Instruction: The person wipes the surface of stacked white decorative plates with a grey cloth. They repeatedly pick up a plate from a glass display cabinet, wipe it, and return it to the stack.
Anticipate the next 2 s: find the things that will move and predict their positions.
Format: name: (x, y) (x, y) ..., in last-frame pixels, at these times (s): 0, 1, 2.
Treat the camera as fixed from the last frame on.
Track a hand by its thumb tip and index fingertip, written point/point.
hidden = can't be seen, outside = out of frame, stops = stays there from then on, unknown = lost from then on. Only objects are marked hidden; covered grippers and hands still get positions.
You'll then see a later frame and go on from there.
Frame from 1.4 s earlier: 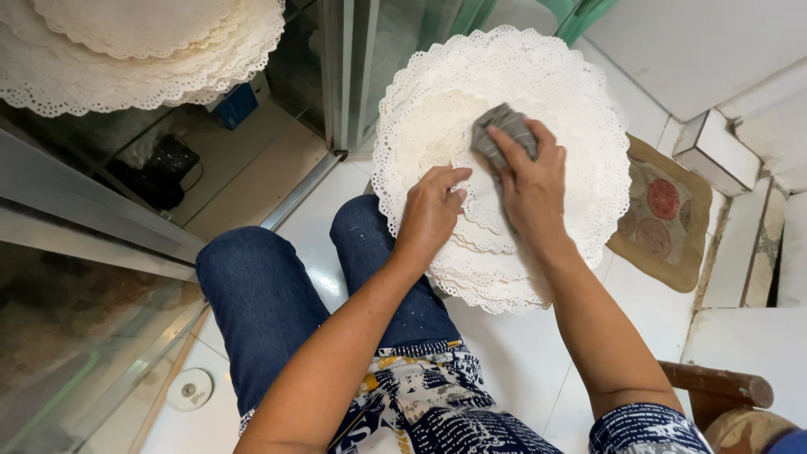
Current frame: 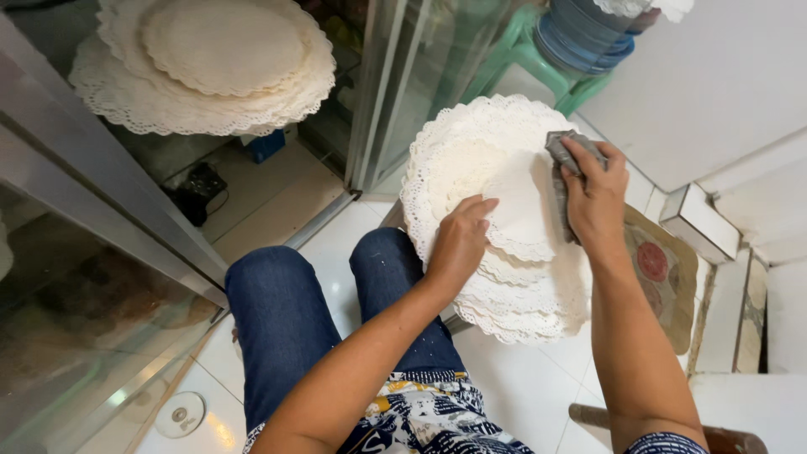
grey cloth: (567, 170) (304, 31) (376, 74)
small white lace-edged plate: (530, 206) (244, 24) (246, 44)
left hand: (485, 221)/(497, 202) (228, 68)/(217, 42) (261, 88)/(238, 53)
right hand: (566, 169)/(568, 138) (304, 28)/outside (369, 48)/(356, 22)

